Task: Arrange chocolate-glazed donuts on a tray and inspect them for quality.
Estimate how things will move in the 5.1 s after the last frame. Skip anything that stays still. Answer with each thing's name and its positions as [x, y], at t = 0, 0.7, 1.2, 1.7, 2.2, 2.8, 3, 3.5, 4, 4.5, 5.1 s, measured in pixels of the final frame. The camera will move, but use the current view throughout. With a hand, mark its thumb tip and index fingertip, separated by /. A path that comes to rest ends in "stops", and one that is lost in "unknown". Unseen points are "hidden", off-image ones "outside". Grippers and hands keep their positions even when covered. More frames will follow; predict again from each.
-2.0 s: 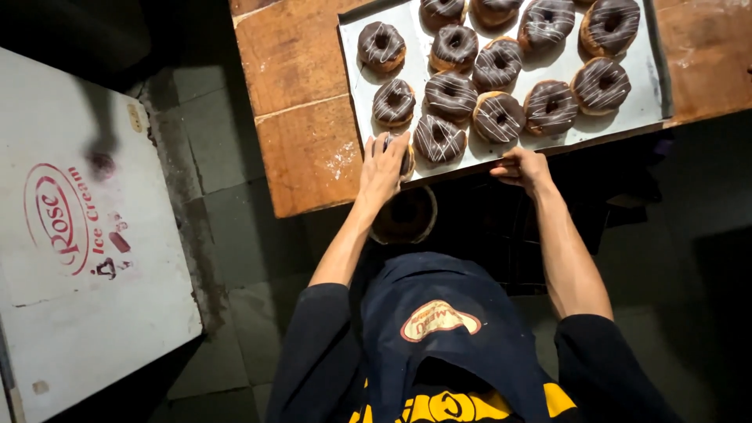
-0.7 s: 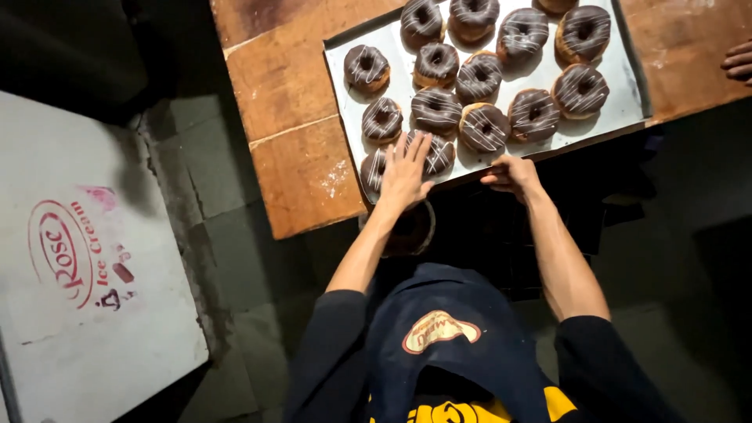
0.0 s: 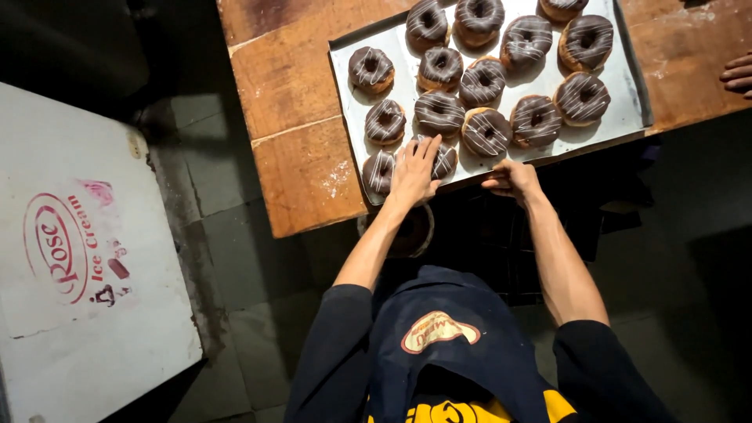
chocolate donut with white drizzle and cream filling: [486, 132] [486, 132] [486, 132] [486, 132] [469, 128] [440, 231] [441, 235] [441, 230] [435, 228] stops
left hand: [438, 184]/[437, 134] [436, 180]/[439, 130] [427, 182]/[435, 165] [380, 204]/[382, 197] [404, 221]/[401, 208] [412, 207]/[440, 196] [421, 211]/[445, 199] [456, 268]/[434, 195] [450, 262]/[422, 195] [445, 266]/[433, 204] [445, 263]/[431, 208]
right hand: [498, 165]/[492, 171] [496, 164]/[492, 170] [495, 167]/[491, 173] [493, 168]/[503, 175] [458, 158]/[484, 89] [436, 265]/[452, 186] [435, 272]/[451, 192] [457, 236]/[438, 206] [453, 249]/[435, 213] [461, 234]/[437, 231] [448, 254]/[440, 214]

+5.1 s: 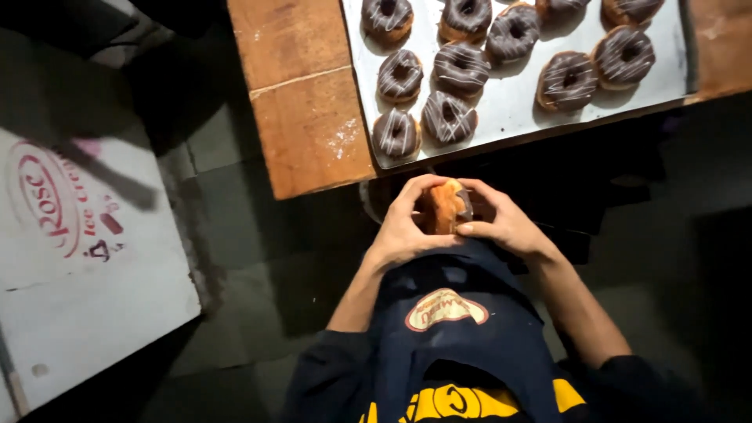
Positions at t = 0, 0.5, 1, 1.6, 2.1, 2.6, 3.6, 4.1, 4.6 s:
chocolate donut with white drizzle and cream filling: [448, 208] [443, 210] [444, 211] [443, 211] [447, 215] [450, 210] [499, 100] [504, 82] [504, 82]
left hand: [458, 242]/[445, 180] [454, 243]/[441, 185] [446, 244]/[435, 185] [458, 245]/[441, 182] [462, 263]/[446, 176] [469, 251]/[448, 169] [437, 236]/[412, 173] [422, 232]/[400, 182] [420, 234]/[400, 185]
right hand: [460, 230]/[452, 184] [459, 234]/[447, 190] [462, 233]/[446, 191] [460, 236]/[446, 192] [477, 213]/[443, 207] [486, 203]/[439, 196] [480, 119]/[521, 64] [509, 121]/[514, 114] [491, 125]/[498, 126]

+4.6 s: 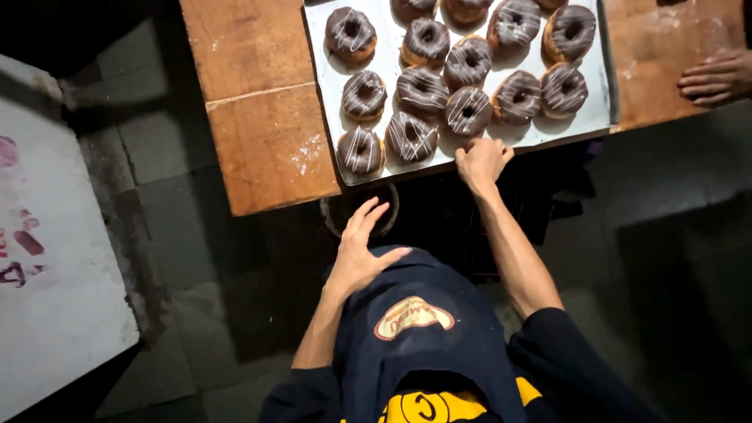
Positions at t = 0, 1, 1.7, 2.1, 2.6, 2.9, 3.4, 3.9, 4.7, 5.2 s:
left hand: [406, 252]/[385, 205] [423, 218]/[420, 201] [393, 223]/[391, 225] [363, 221]/[379, 229] [367, 226]/[380, 231] [378, 232]/[381, 230] [378, 229]/[383, 231] [368, 226]/[373, 227] [338, 219]/[354, 218] [356, 233]/[360, 234]
right hand: [461, 149]/[466, 150] [435, 214]/[430, 215] [470, 167]/[460, 177] [473, 156]/[468, 164] [473, 151]/[467, 163] [472, 154]/[467, 165] [473, 149]/[469, 165] [479, 151]/[473, 163] [480, 151]/[473, 159] [479, 146]/[472, 153]

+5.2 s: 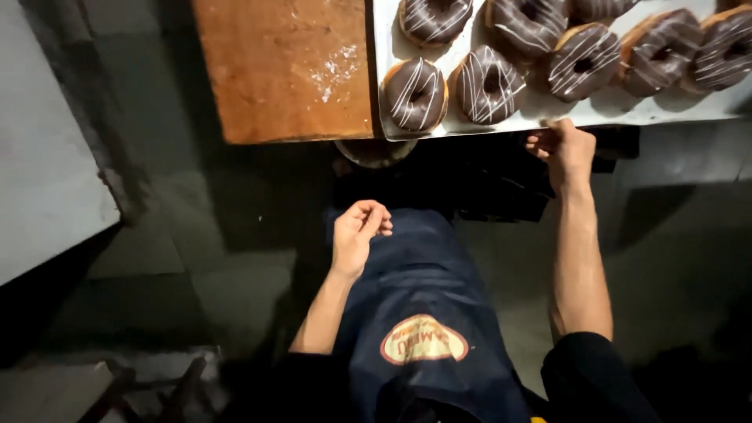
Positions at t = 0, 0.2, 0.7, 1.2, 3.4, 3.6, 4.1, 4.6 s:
left hand: [378, 210]/[383, 211] [377, 209]/[385, 215] [388, 209]/[389, 205] [381, 203]/[390, 204] [382, 181]/[377, 177] [382, 175]/[379, 179] [348, 166]/[358, 178] [355, 190]/[368, 208]
right hand: [555, 120]/[541, 126] [557, 124]/[544, 129] [553, 119]/[539, 126] [548, 125]/[537, 130] [517, 77]/[498, 98] [526, 87]/[506, 103] [517, 101]/[501, 120] [515, 113]/[498, 130]

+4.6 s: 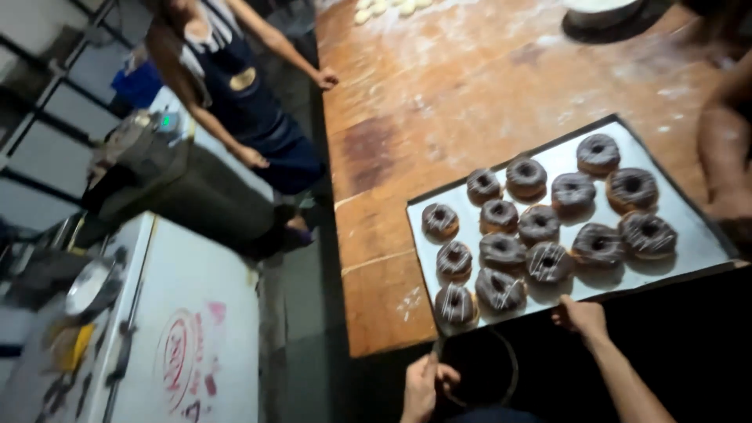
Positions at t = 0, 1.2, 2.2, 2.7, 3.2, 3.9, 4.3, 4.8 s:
left hand: [432, 353]/[447, 375] [407, 366]/[405, 371] [233, 312]/[227, 263] [427, 335]/[434, 349] [435, 339]/[425, 332] [434, 319]/[432, 321] stops

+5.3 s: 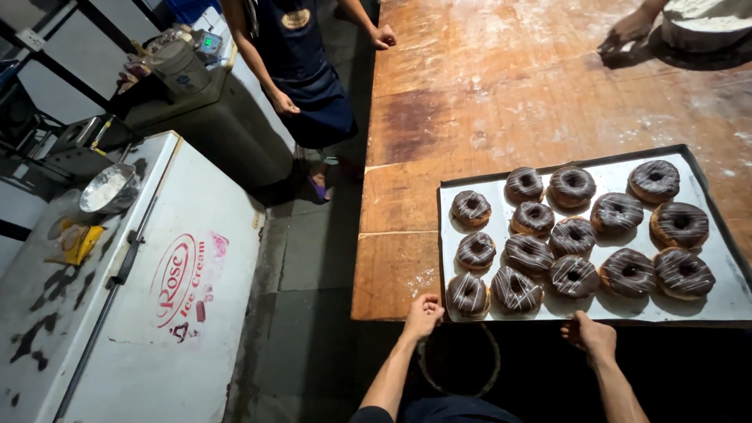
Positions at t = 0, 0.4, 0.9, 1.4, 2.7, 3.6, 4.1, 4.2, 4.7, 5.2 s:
left hand: [445, 305]/[441, 293] [434, 294]/[423, 281] [422, 282]/[404, 260] [398, 271]/[377, 243] [381, 190]/[338, 130] [411, 218]/[416, 188] [317, 205]/[325, 177] [316, 195]/[312, 160] [347, 260]/[339, 271] [403, 319]/[401, 318]

